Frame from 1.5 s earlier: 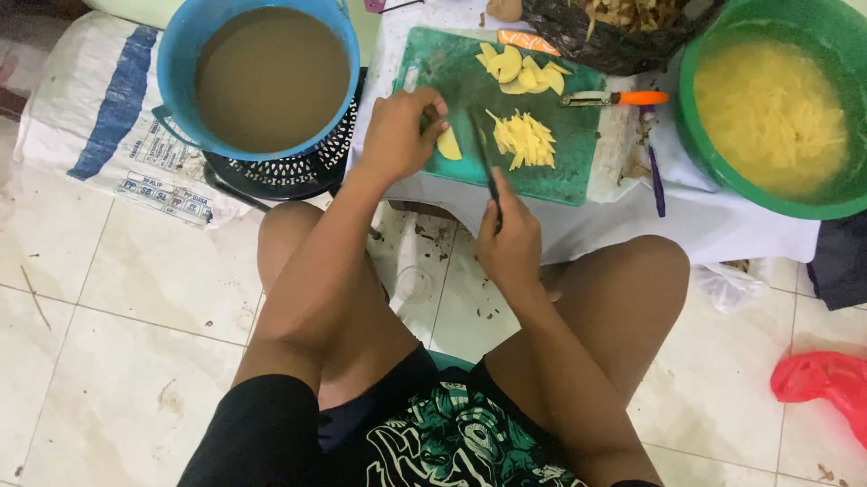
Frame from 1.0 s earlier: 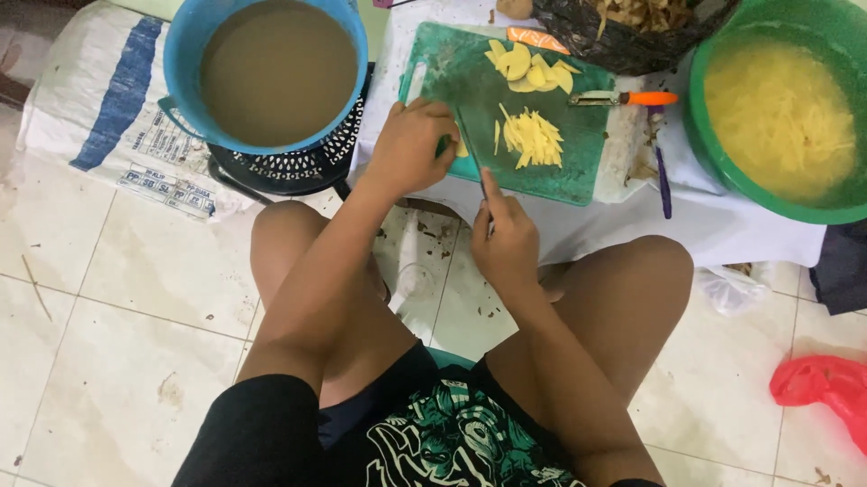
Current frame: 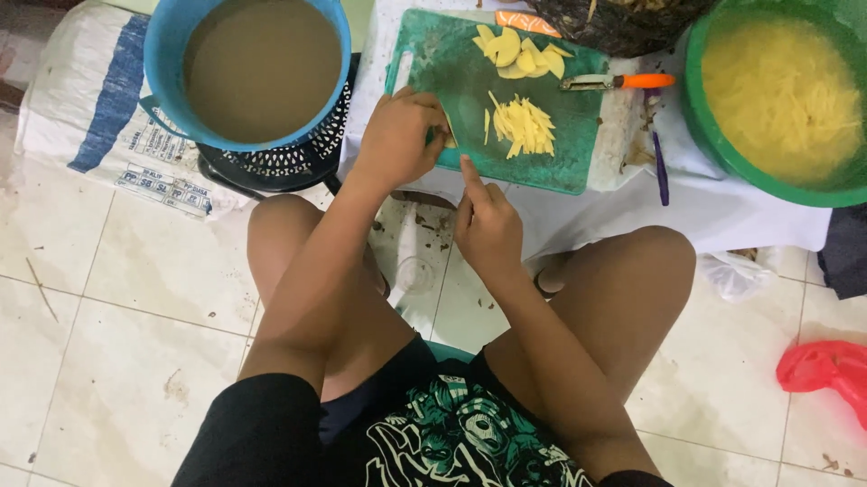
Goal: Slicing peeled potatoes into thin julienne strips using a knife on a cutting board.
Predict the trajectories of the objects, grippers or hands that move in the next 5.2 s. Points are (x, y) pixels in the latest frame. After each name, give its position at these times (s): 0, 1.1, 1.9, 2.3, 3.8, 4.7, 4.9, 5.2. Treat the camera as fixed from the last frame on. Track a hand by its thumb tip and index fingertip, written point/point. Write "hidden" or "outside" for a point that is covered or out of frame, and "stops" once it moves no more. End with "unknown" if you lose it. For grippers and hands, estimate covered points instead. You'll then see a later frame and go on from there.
right hand: (471, 194)/(468, 161) (469, 198)/(465, 163) (470, 184)/(469, 149) (465, 194)/(463, 160) (464, 188)/(462, 152) (461, 190)/(459, 156) (458, 191)/(457, 155) (452, 181)/(454, 144)

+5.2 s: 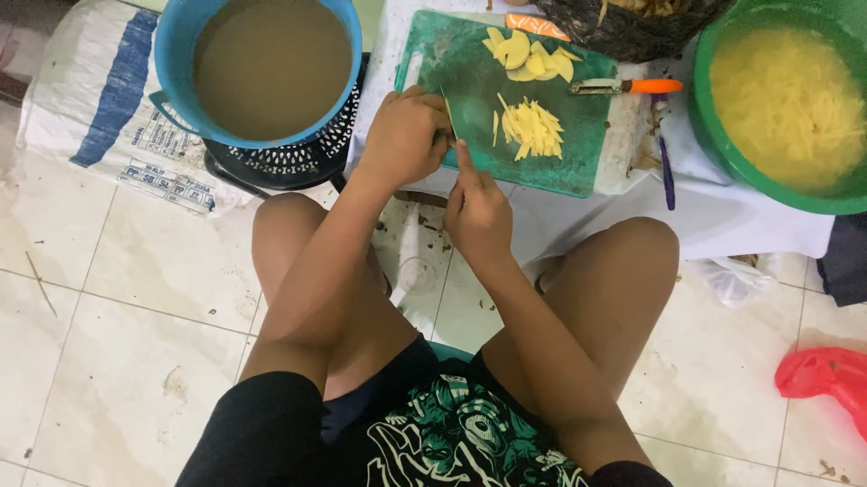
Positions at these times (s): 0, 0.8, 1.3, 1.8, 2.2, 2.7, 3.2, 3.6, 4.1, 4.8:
black-handled knife: (458, 141) (467, 149) (467, 152) (459, 151) (457, 146) (472, 150) (462, 158) (457, 156) (456, 146) (465, 155)
right hand: (460, 181)/(464, 145) (475, 193)/(474, 155) (472, 195)/(476, 161) (465, 194)/(465, 158) (465, 188)/(464, 152) (477, 194)/(480, 159) (469, 197)/(469, 165) (464, 200)/(465, 164) (464, 189)/(463, 152) (473, 199)/(471, 164)

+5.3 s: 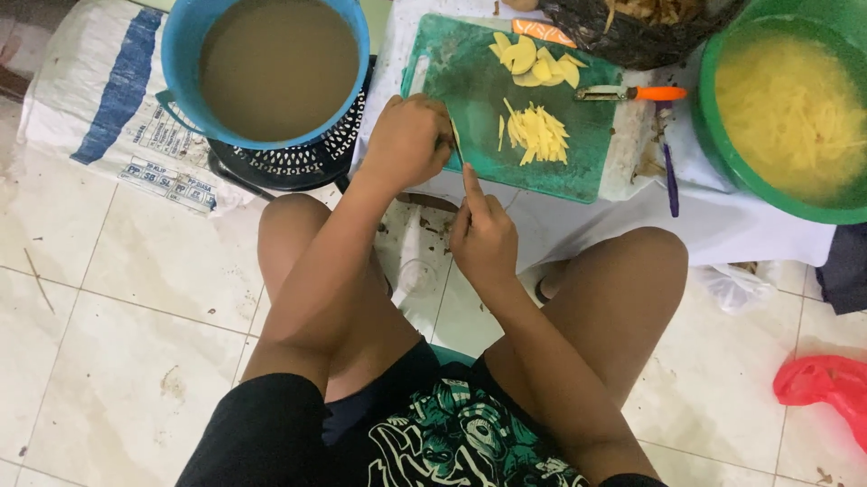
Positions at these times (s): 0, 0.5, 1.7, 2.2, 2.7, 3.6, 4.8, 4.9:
black-handled knife: (463, 161) (471, 159) (461, 160) (460, 155) (495, 155) (508, 156) (518, 157) (531, 142)
half-moon potato slice: (455, 135) (460, 135) (452, 133) (455, 136) (493, 131) (501, 124) (511, 129) hidden
left hand: (444, 145)/(445, 145) (443, 146)/(444, 146) (431, 141)/(439, 149) (434, 143)/(439, 148) (439, 144)/(443, 140) (480, 151)/(495, 135) (481, 149)/(516, 104) (474, 125)/(496, 75)
right hand: (471, 205)/(468, 167) (477, 200)/(475, 165) (467, 201)/(467, 168) (467, 195)/(467, 161) (505, 192)/(505, 157) (519, 188)/(513, 157) (519, 185)/(527, 157) (534, 183)/(545, 156)

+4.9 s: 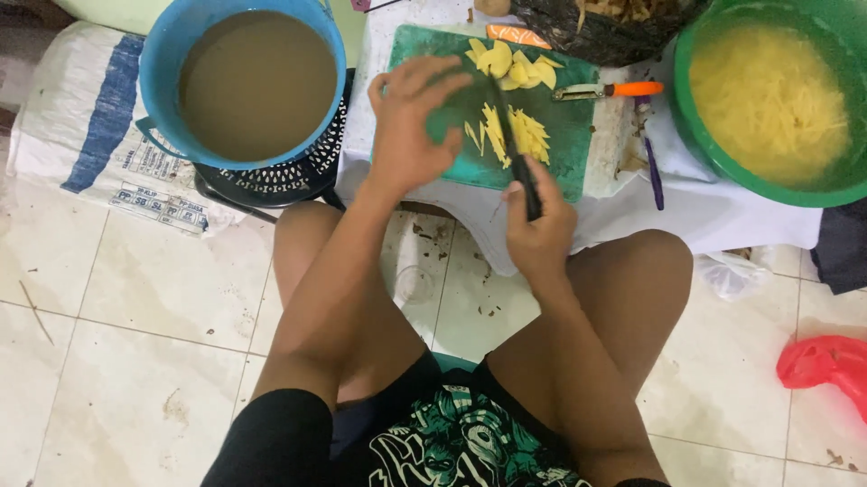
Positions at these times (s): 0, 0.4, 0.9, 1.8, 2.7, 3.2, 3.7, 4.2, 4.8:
black-handled knife: (511, 145) (578, 134) (576, 134) (476, 169) (502, 158) (511, 155) (451, 157) stops
narrow potato slice: hidden (479, 49) (484, 57) (428, 121) (433, 135) (431, 131) (437, 138) stops
left hand: (453, 131)/(470, 81) (474, 78)/(474, 62) (473, 65)/(488, 59) (418, 98)/(432, 87) (419, 133)/(430, 132) (418, 140)/(422, 136) (430, 140)/(433, 139) stops
right hand: (516, 186)/(526, 157) (580, 175)/(588, 150) (580, 176)/(586, 149) (487, 208)/(489, 169) (513, 200)/(515, 164) (521, 195)/(523, 157) (466, 199)/(458, 162) stops

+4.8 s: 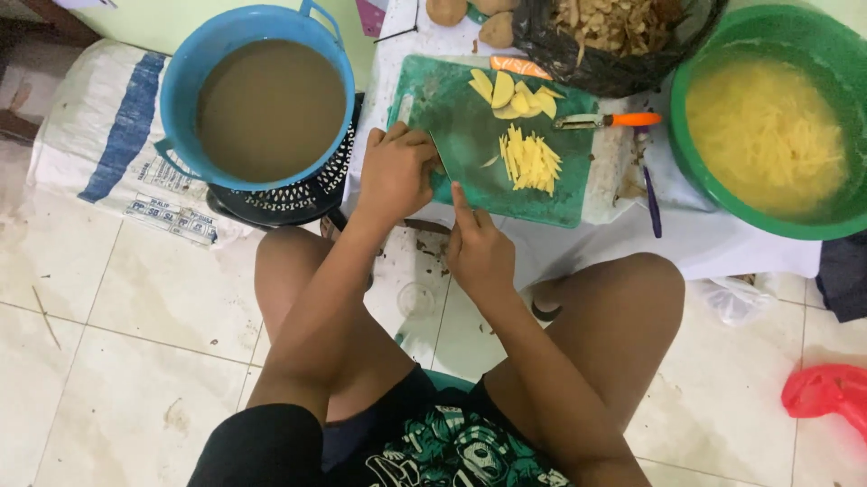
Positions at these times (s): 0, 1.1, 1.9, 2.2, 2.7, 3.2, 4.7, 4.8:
narrow potato slice: (438, 164) (438, 167) (439, 168) (436, 166) (437, 168) (435, 166) (456, 153) (456, 153)

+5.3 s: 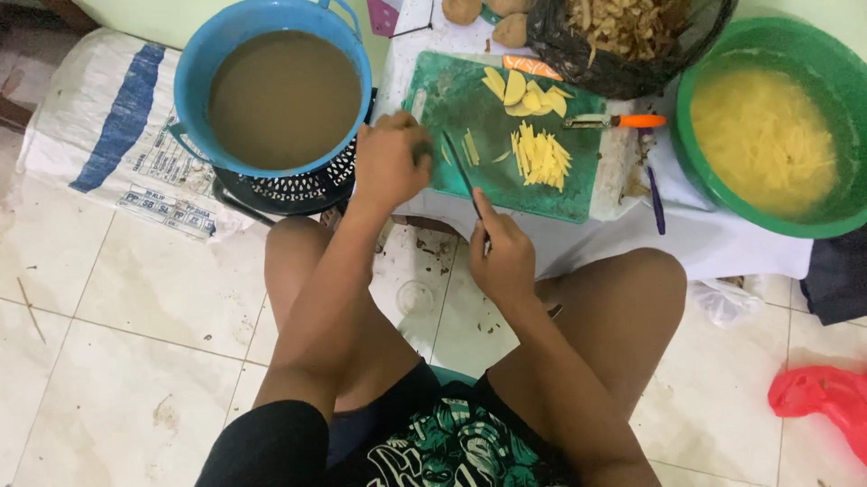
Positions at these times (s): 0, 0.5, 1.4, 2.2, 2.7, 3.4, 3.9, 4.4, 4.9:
black-handled knife: (467, 185) (500, 181) (544, 177) (524, 183) (482, 185) (471, 189) (469, 186) (475, 183) (468, 186)
narrow potato slice: (467, 149) (495, 145) hidden hidden hidden hidden hidden hidden hidden
small potato slice: (494, 78) (494, 78) (498, 85) (446, 158) (455, 160) (458, 169) stops
left hand: (421, 156)/(427, 150) (422, 155)/(437, 147) (474, 86)/(489, 87) (431, 152)/(455, 154) (445, 145)/(447, 138) (452, 168)/(454, 166) stops
right hand: (484, 224)/(477, 190) (510, 218)/(509, 183) (550, 212)/(556, 177) (535, 212)/(532, 179) (497, 221)/(491, 187) (480, 233)/(476, 192) (478, 231)/(474, 190) (482, 224)/(479, 186) (477, 230)/(474, 192)

